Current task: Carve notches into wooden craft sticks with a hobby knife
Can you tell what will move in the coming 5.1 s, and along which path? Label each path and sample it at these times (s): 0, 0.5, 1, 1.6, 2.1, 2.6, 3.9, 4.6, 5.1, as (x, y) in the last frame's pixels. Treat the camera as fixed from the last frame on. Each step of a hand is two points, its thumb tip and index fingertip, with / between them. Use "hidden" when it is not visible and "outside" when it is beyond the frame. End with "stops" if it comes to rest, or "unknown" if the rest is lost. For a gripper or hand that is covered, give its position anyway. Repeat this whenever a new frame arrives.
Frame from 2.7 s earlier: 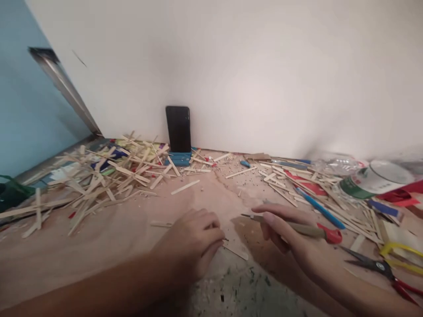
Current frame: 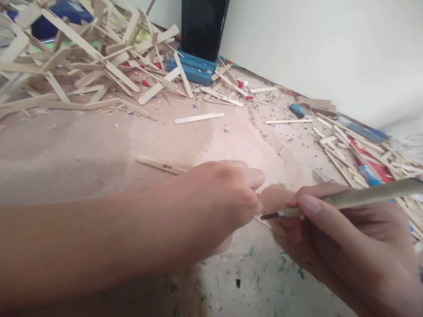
wooden-handled hobby knife: (344, 200) (345, 208) (373, 228) (368, 250) (407, 230) outside hidden (402, 248) (396, 250)
wooden craft stick: (260, 219) (257, 218) (258, 217) (253, 217) (271, 226) (264, 237) (259, 238) (261, 237) (258, 218)
left hand: (226, 205)/(232, 225) (224, 205)/(226, 226) (244, 196)/(238, 224) (241, 200)/(241, 222) (254, 208)/(257, 230) (252, 218)/(248, 238) (238, 224)/(228, 243) (242, 218)/(228, 238) (241, 200)/(245, 221)
right hand: (288, 194)/(289, 212) (292, 204)/(289, 217) (301, 214)/(298, 234) (293, 229)/(283, 238) (327, 200)/(326, 199) (324, 225)/(315, 238) unknown

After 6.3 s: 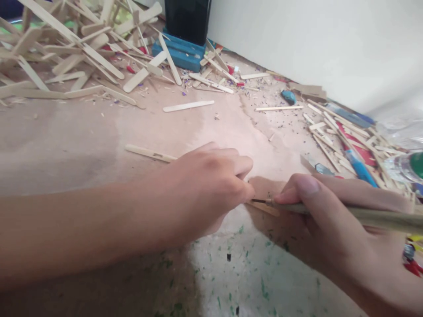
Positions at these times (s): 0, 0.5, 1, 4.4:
wooden-handled hobby knife: (337, 214) (346, 209) (340, 198) hidden
left hand: (227, 185)/(221, 210) (233, 183)/(228, 209) (236, 184)/(225, 208) (231, 186)/(226, 210)
right hand: (289, 177)/(280, 209) (298, 171)/(286, 196) (288, 168)/(278, 200) unknown

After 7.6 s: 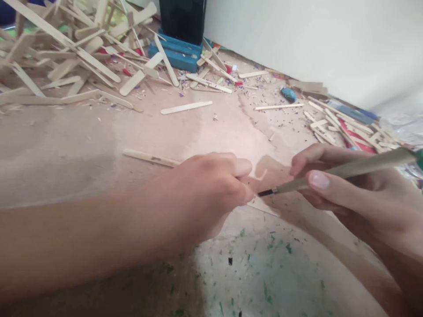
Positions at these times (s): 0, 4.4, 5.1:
wooden-handled hobby knife: (337, 173) (313, 261) (313, 257)
wooden craft stick: (250, 203) (245, 235) (246, 236)
left hand: (241, 188)/(227, 215) (243, 314)/(255, 255) (242, 312)/(254, 255)
right hand: (295, 174)/(290, 182) (296, 251)/(267, 232) (287, 246)/(260, 232)

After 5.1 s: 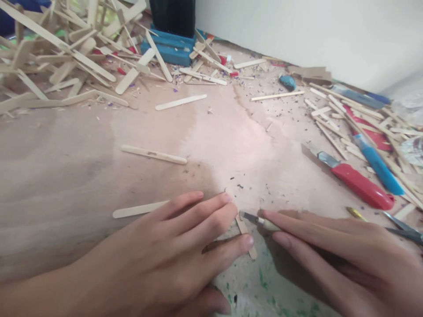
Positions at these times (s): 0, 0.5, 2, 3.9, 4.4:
wooden-handled hobby knife: (307, 244) (304, 244) (312, 259) (304, 249) (300, 251)
wooden craft stick: (242, 225) (240, 225) (226, 234) (225, 227) (227, 226)
left hand: (235, 294)/(249, 243) (234, 278)/(247, 236) (201, 222)/(213, 237) (198, 243)/(181, 276) (228, 266)/(221, 252)
right hand: (282, 235)/(255, 221) (282, 231)/(251, 224) (300, 251)/(266, 238) (278, 241)/(244, 229) (295, 251)/(255, 222)

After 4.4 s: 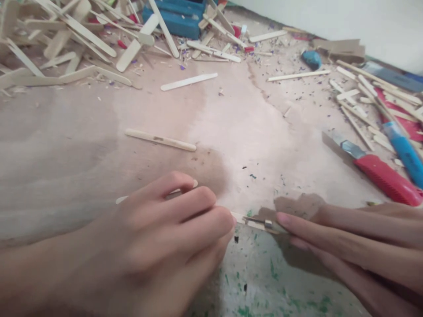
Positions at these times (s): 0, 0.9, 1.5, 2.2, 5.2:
wooden craft stick: (239, 217) (243, 223) (241, 222) (242, 222) (241, 227)
left hand: (241, 259)/(232, 244) (217, 238)/(196, 271) (217, 237)/(191, 273) (217, 234)/(195, 268) (220, 234)/(220, 231)
right hand: (314, 247)/(274, 216) (290, 261)/(261, 225) (303, 236)/(265, 229) (307, 241)/(266, 229) unknown

